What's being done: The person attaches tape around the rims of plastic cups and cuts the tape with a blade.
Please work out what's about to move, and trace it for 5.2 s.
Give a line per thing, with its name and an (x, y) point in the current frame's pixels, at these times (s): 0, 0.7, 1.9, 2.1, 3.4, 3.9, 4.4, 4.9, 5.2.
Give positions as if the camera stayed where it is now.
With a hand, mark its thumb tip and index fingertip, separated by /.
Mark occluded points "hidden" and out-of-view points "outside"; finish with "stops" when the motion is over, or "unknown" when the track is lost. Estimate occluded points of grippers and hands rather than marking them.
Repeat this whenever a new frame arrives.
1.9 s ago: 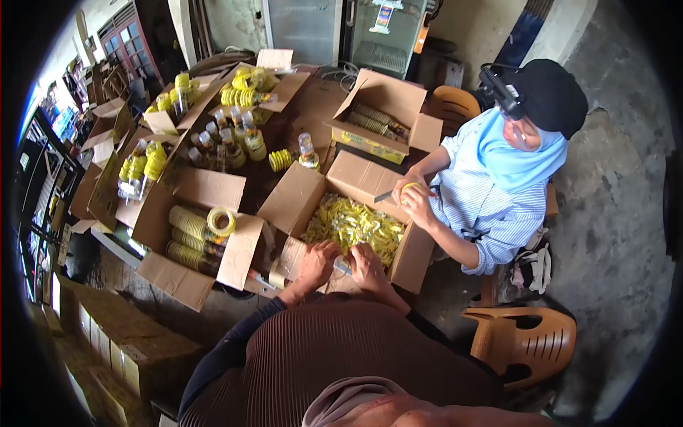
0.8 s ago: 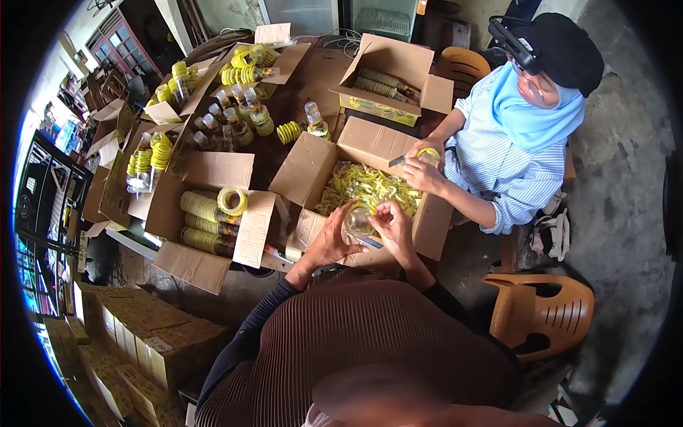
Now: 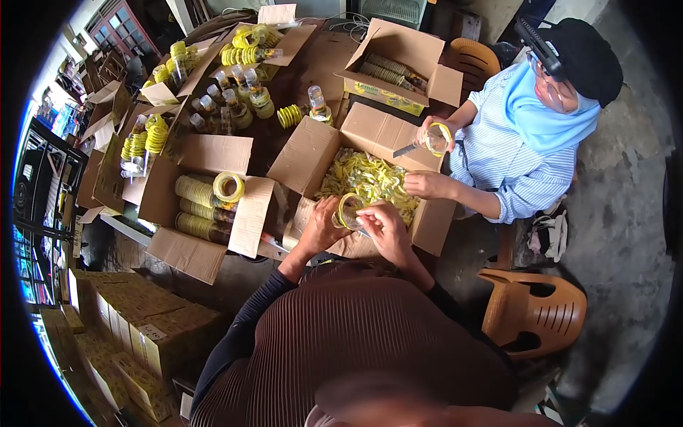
clear plastic cup with yellow rim: (349, 212) (353, 231) (364, 221) (361, 229) (330, 204) (320, 207) (330, 213) (334, 211) (337, 211)
flat metal cutter blade: (362, 232) (362, 232) (362, 232) (362, 232) (363, 234) (368, 224) (379, 218) (358, 224) (358, 221)
left hand: (351, 228)/(341, 198) (343, 242)/(354, 207) (358, 212)/(362, 206) (361, 219)/(364, 204) (342, 215)/(329, 182) (338, 221)/(320, 189) (336, 220)/(325, 189) (332, 218)/(327, 194) (333, 218)/(329, 193)
right hand: (363, 216)/(366, 209) (361, 217)/(356, 209) (374, 212)/(372, 210) (377, 211)/(373, 212) (358, 223)/(362, 209) (366, 230)/(373, 220) (376, 219)/(378, 213) (368, 228)/(367, 224) (366, 228)/(365, 223)

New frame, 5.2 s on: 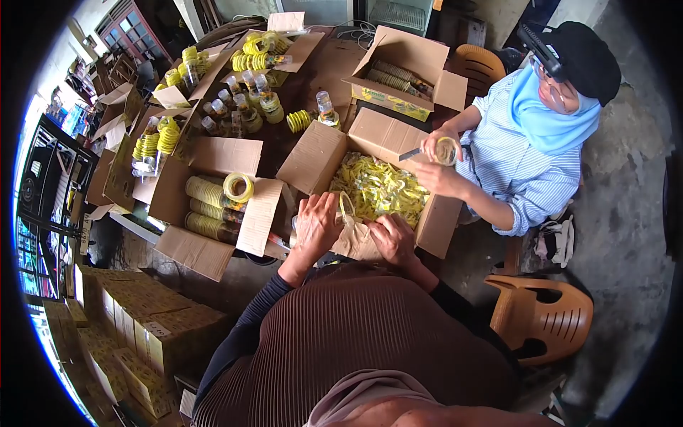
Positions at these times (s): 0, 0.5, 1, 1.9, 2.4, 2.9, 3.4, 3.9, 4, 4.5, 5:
clear plastic cup with yellow rim: (343, 210) (341, 207) (333, 207) (350, 208) (354, 196) (357, 189) (360, 187) (353, 189) (348, 195) (336, 213) (350, 215)
flat metal cutter blade: (364, 221) (359, 218) (362, 220) (370, 202) (378, 198) (382, 190) (385, 191) (381, 189) (373, 212) (372, 234) (375, 233)
left hand: (339, 218)/(336, 193) (341, 220)/(331, 195) (352, 215)/(334, 196) (364, 218)/(348, 197) (368, 208)/(354, 186) (372, 201)/(360, 180) (373, 199)/(363, 179) (364, 194)/(358, 173) (355, 194)/(353, 176) (330, 196)/(343, 193) (350, 203)/(362, 208)
right hand: (371, 227)/(370, 222) (366, 223)/(366, 218) (371, 220)/(374, 217) (371, 203)/(375, 198) (381, 202)/(384, 197) (387, 199)/(390, 192) (389, 198)/(391, 192) (384, 197)/(387, 192) (381, 215)/(383, 209) (377, 233)/(383, 225) (371, 203)/(372, 193)

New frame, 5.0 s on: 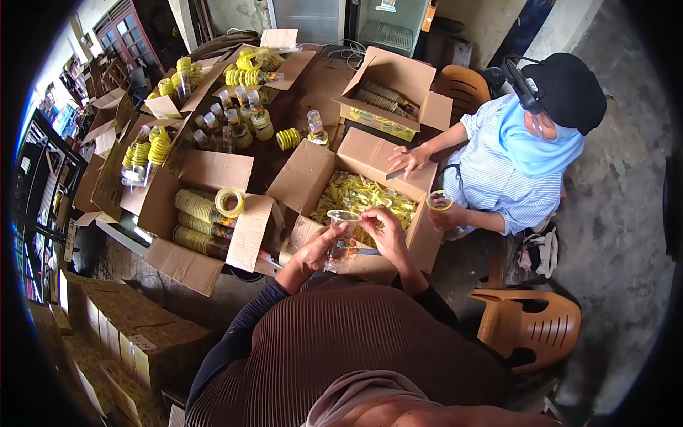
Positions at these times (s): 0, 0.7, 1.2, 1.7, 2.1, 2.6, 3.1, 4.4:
clear plastic cup with yellow rim: (341, 233) (342, 222) (348, 226) (350, 228) (350, 219) (345, 230) (349, 232) (345, 217)
flat metal cutter blade: (367, 252) (367, 252) (367, 252) (367, 252) (367, 252) (364, 250) (377, 217) (374, 215)
left hand: (342, 222)/(352, 226) (350, 236)/(347, 206) (350, 244)/(349, 203) (344, 243)/(345, 209) (358, 241)/(358, 216) (329, 218)/(326, 212) (333, 216)/(331, 214) (348, 223)/(353, 214)
right hand: (362, 222)/(363, 212) (375, 211)/(372, 210) (375, 213)/(374, 206) (365, 224)/(365, 220) (363, 219)/(365, 219) (369, 246)/(373, 235) (387, 223)/(389, 221) (379, 225)/(380, 218)

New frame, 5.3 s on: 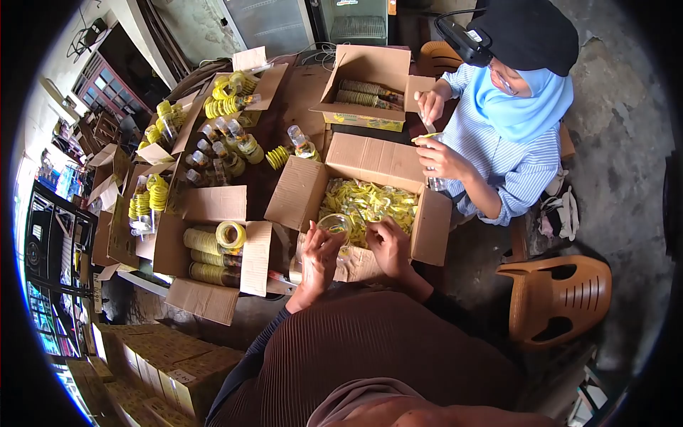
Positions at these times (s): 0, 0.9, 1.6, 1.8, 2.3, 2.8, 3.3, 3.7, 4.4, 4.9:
clear plastic cup with yellow rim: (335, 232) (340, 237) (323, 233) (328, 240) (342, 262) (340, 253) (333, 238) (339, 234) (343, 247) (340, 243)
flat metal cutter blade: (361, 224) (351, 230) (363, 254) (364, 257) stops
left hand: (339, 240)/(343, 232) (338, 237)/(338, 229) (322, 239)/(326, 231) (323, 242)/(325, 235) (340, 255)/(338, 247) (337, 260)/(338, 251) (336, 251)/(340, 244) (343, 247)/(345, 241) (346, 257)/(344, 251) (345, 256)/(325, 224)
right hand: (370, 230)/(369, 224) (358, 237)/(358, 227) (371, 257)/(375, 252) (372, 249)/(375, 242) (352, 247)/(350, 241) (377, 218)/(376, 217) (370, 221)/(370, 215) (360, 235)/(357, 234) (378, 228)/(379, 225) (349, 255)/(349, 233)

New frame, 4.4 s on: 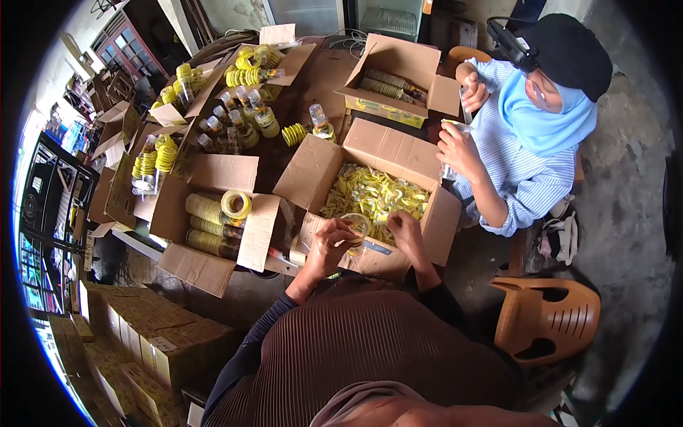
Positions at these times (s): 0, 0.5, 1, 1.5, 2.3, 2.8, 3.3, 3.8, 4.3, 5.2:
clear plastic cup with yellow rim: (353, 231) (351, 226) (338, 222) (349, 222) (338, 205) (340, 210) (350, 217) (347, 208) (275, 191) (233, 204)
left hand: (355, 241)/(354, 235) (354, 239)/(340, 203) (351, 233)/(328, 204) (362, 235)/(343, 194) (345, 212)/(328, 182) (354, 222)/(331, 181) (362, 229)/(347, 189) (365, 217)/(347, 186) (281, 190)/(262, 172) (251, 205)/(216, 190)
right hand: (388, 218)/(390, 215) (358, 240)/(361, 217) (364, 229)/(364, 218) (370, 224)/(369, 224) (363, 226)/(365, 225) (386, 221)/(383, 210) (373, 219)/(374, 214) (366, 230)/(369, 225) (377, 225)/(380, 223) (389, 229)/(391, 228)

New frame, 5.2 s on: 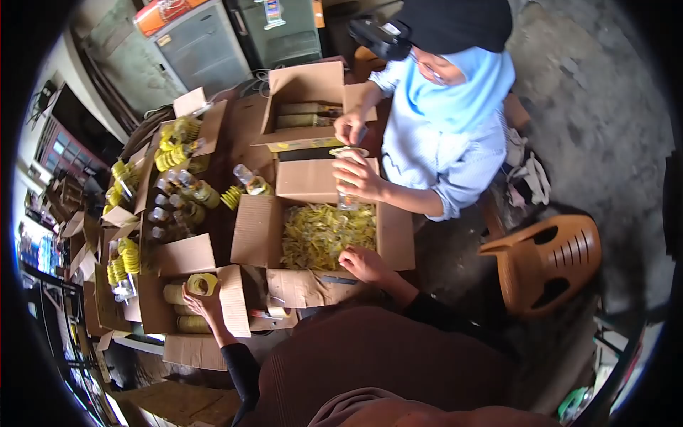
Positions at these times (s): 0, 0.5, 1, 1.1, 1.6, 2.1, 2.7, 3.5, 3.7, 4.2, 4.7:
left hand: (217, 281)/(182, 278) (212, 277)/(191, 268) (206, 279)/(189, 268) (204, 281)/(185, 271) (210, 308)/(192, 304) (218, 317)/(201, 313) (256, 281)/(245, 271) (269, 287)/(260, 275) (255, 278)/(266, 254) (268, 265)/(287, 238) (276, 268)/(290, 246)
right hand: (342, 259)/(344, 258) (359, 279)/(357, 260) (356, 281)/(357, 266) (357, 281)/(357, 266) (357, 281)/(358, 267) (358, 281)/(361, 270) (358, 283)/(361, 272) (358, 282)/(360, 268) (339, 269)/(345, 244) (288, 271)/(292, 237) (293, 274)/(301, 241)

